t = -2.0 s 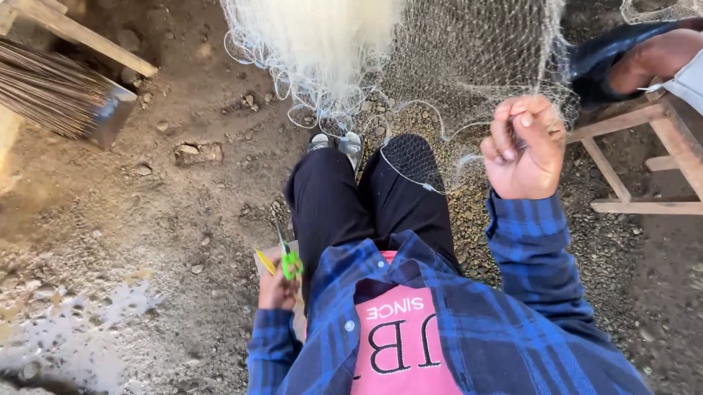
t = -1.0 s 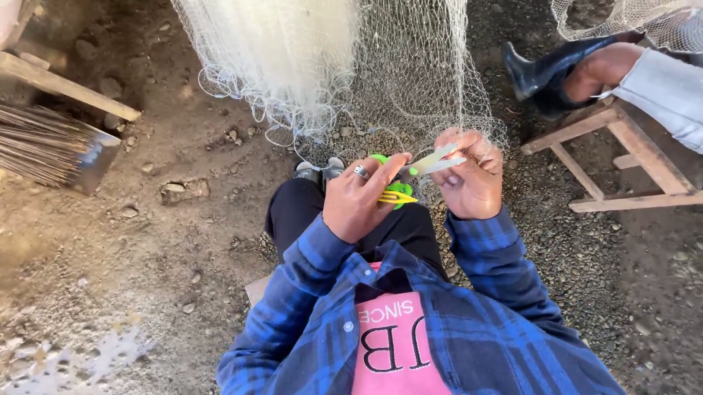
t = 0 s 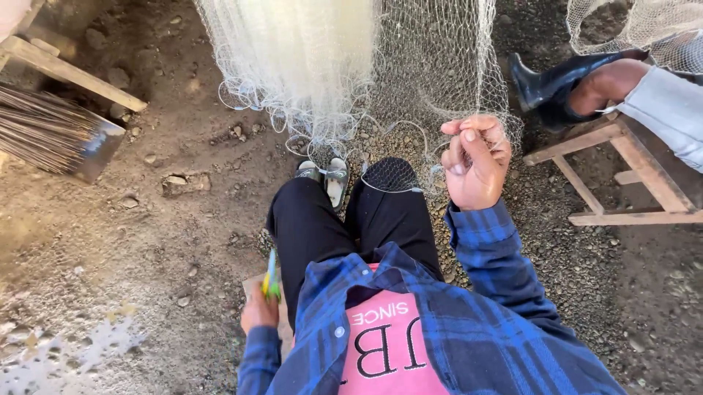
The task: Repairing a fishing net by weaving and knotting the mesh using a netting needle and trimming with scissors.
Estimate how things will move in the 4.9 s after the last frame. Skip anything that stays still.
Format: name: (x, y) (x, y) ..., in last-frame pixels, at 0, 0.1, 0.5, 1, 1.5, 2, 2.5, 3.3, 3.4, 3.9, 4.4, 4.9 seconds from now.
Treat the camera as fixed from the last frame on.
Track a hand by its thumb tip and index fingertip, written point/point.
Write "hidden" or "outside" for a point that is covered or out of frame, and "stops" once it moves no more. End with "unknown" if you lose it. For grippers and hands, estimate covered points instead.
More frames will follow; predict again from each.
green-handled scissors: (271, 279) (280, 303) (286, 326) hidden hidden hidden hidden hidden hidden hidden hidden hidden
yellow netting needle: (266, 284) (275, 309) (261, 276) (423, 145) (436, 151) (438, 161) (473, 171) (558, 295) (568, 309) (599, 348) (608, 349) (610, 358)
white fishing net: (395, 71) (394, 72) (398, 75) (404, 75) (410, 76) (415, 85) (414, 90) (411, 99) (411, 102) (415, 133) (422, 151) (421, 161)
left hand: (276, 288)/(263, 283) (284, 315)/(272, 309) (277, 293)/(259, 283) (397, 147)/(420, 139) (418, 152)/(437, 143) (425, 164)/(437, 153) (454, 177)/(476, 163) (581, 308)/(587, 307) (587, 319)/(593, 318) (615, 362)/(622, 356) (625, 353)/(637, 356) (631, 373)/(638, 368)
right hand: (468, 134)/(466, 132) (467, 131)/(469, 130) (472, 133)/(472, 133) (478, 139)/(478, 139) (470, 151)/(467, 150) (480, 161)/(475, 157) (466, 164)/(457, 163) (473, 165)/(473, 151) (470, 167)/(472, 150) (469, 182)/(471, 160) (485, 175)/(478, 175) (478, 182)/(475, 181)

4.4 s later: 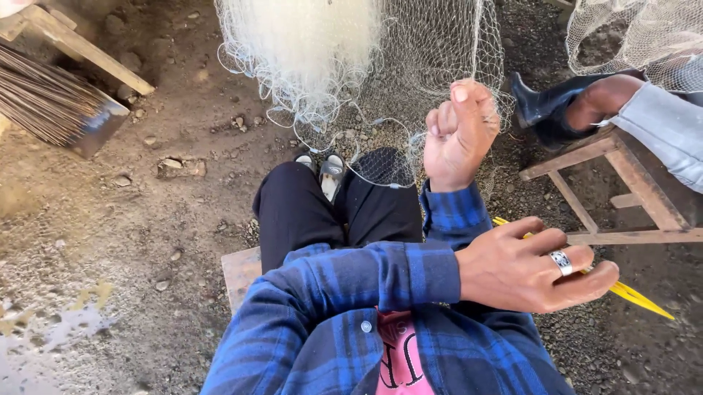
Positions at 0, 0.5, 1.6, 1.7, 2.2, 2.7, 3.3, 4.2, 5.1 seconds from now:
yellow netting needle: (582, 269) (585, 286) (593, 327) (595, 335) (590, 342) (592, 343) (446, 123) (416, 90) (487, 48)
white fishing net: (400, 64) (399, 75) (396, 78) (396, 78) (395, 80) (396, 81) (393, 68) (400, 51) (347, 65)
left hand: (599, 272)/(612, 271) (607, 299)/(614, 292) (618, 341)/(624, 339) (618, 348)/(624, 345) (621, 366)/(624, 360) (617, 361)/(628, 364) (425, 148)/(428, 146) (380, 94)/(408, 84) (443, 61)/(468, 46)
right hand: (462, 89)/(456, 94) (455, 99)/(453, 100) (462, 95)/(464, 97) (461, 94)/(462, 97) (458, 90)/(459, 91) (456, 87)/(459, 90) (456, 102)/(459, 105) (453, 90)/(455, 87) (471, 66)/(465, 73)

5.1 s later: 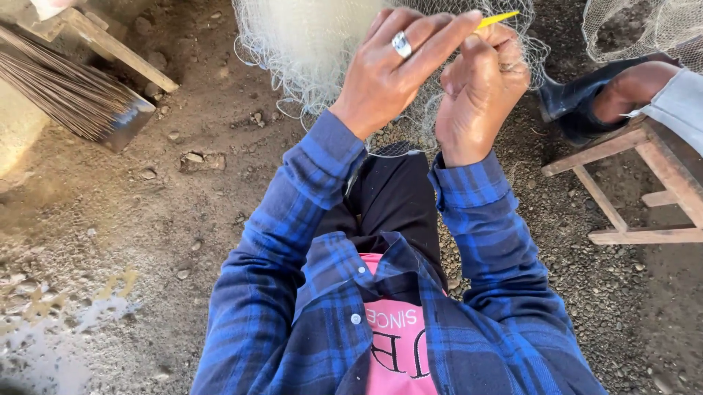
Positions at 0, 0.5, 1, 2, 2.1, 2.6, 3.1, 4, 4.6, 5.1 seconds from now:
yellow netting needle: (487, 21) (481, 9) (465, 6) (379, 69) (382, 87) (442, 263) (382, 198) (375, 178) (357, 184) (344, 121)
white fishing net: (346, 44) (331, 44) (398, 85) (399, 38) (398, 38) (394, 51) (389, 57) (377, 50) (383, 52) (385, 45)
left hand: (443, 38)/(467, 19) (474, 20)/(466, 26) (421, 24)/(436, 24) (459, 133)/(457, 136) (462, 156)/(453, 154) (425, 259)/(442, 249) (376, 195)/(384, 179) (371, 179)/(368, 181) (354, 182)/(352, 171) (370, 114)/(388, 92)
right hand: (470, 40)/(466, 49) (452, 33)/(449, 43) (443, 47)/(450, 48) (431, 58)/(431, 62) (428, 59)/(421, 64) (426, 69)/(443, 73) (424, 68)/(428, 68) (424, 71)/(422, 71) (427, 89)/(430, 87) (428, 94)/(428, 88)

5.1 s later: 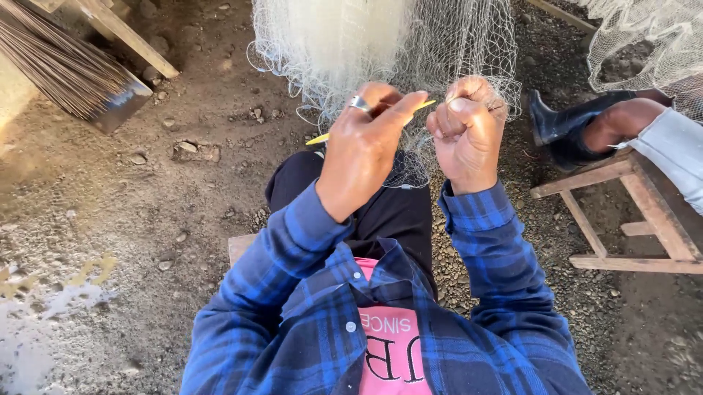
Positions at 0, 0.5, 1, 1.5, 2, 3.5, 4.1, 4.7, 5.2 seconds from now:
yellow netting needle: (371, 122) (393, 116) (406, 104) (430, 67) hidden (348, 102) (427, 241) (356, 245) (377, 246)
white fishing net: (415, 53) (420, 45) (417, 44) (361, 46) (420, 99) (417, 53) (413, 63) stops
left hand: (396, 118)/(419, 98) (417, 107)/(437, 88) (421, 92)/(442, 76) (456, 53)/(464, 38) unknown
right hand: (452, 104)/(452, 98) (450, 102)/(449, 96) (450, 91)/(451, 93) (455, 55)/(456, 69) (441, 78)/(449, 80) (445, 96)/(447, 95) (438, 100)/(439, 98) (428, 110)/(431, 110) (427, 116)/(429, 118)

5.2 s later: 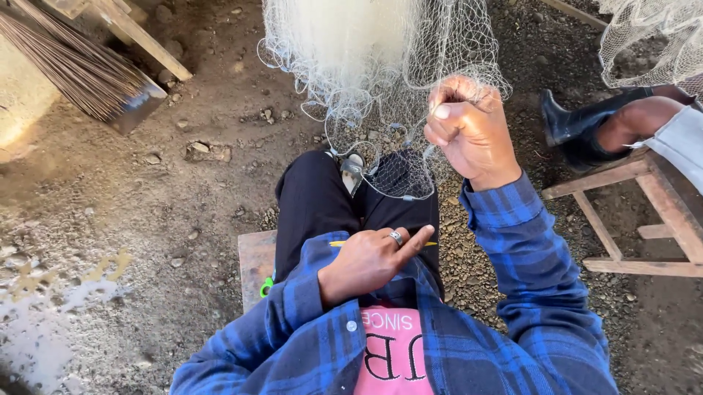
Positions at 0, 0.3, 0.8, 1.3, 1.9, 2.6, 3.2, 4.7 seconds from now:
yellow netting needle: (382, 244) (391, 149) (398, 109) (473, 53) (473, 38) (466, 44) (393, 138) (384, 240)
white fishing net: (417, 64) (421, 64) (427, 51) (432, 28) (347, 51) (418, 94) (427, 58) (421, 60)
left hand: (404, 244)/(427, 225) (381, 174)/(398, 145) (408, 101)/(433, 92) (439, 63)/(462, 54) (472, 44)/(476, 27) (449, 18)/(437, 39) (460, 168)/(467, 181) (408, 241)/(431, 221)
right hand: (431, 114)/(433, 116) (451, 113)/(451, 112) (460, 101)/(464, 100) (474, 63)/(471, 71) (461, 48)/(456, 60) (472, 68)/(483, 69) (458, 88)/(462, 86) (444, 106)/(441, 102)

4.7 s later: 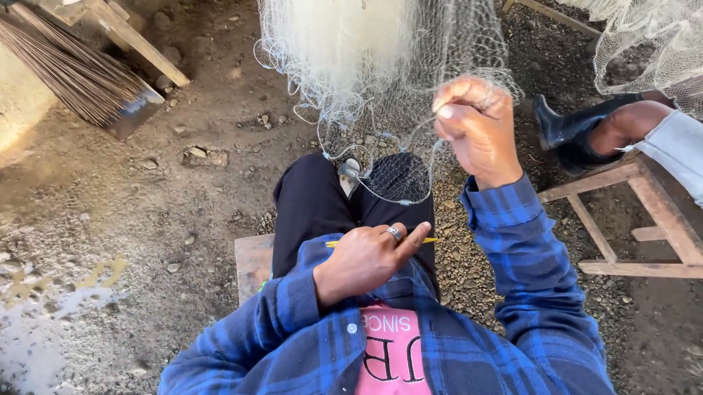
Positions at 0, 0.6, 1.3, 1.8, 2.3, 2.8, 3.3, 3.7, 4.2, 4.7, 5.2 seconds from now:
yellow netting needle: (380, 241) (384, 243) (374, 222) (492, 59) (496, 67) (480, 72) (534, 307) (548, 300) (555, 308) (561, 318) (565, 319)
white fishing net: (415, 64) (419, 65) (430, 65) (455, 99) (452, 102) (444, 128) (448, 73) (440, 74) (442, 72) stops
left hand: (404, 242)/(426, 222) (403, 244)/(429, 226) (403, 226)/(419, 204) (461, 45)/(467, 43) (482, 38)/(471, 53) (520, 100)/(520, 108) (581, 357)/(564, 354) outside/(582, 392) outside outside outside
right hand: (438, 109)/(435, 105) (453, 108)/(450, 105) (490, 86)/(488, 91) (537, 79)/(520, 83) (543, 77)/(526, 80) (524, 92)/(516, 92) (522, 90)/(509, 94) (515, 97)/(505, 97) (503, 103)/(514, 100) (524, 110)/(533, 107) (526, 107)/(535, 110)

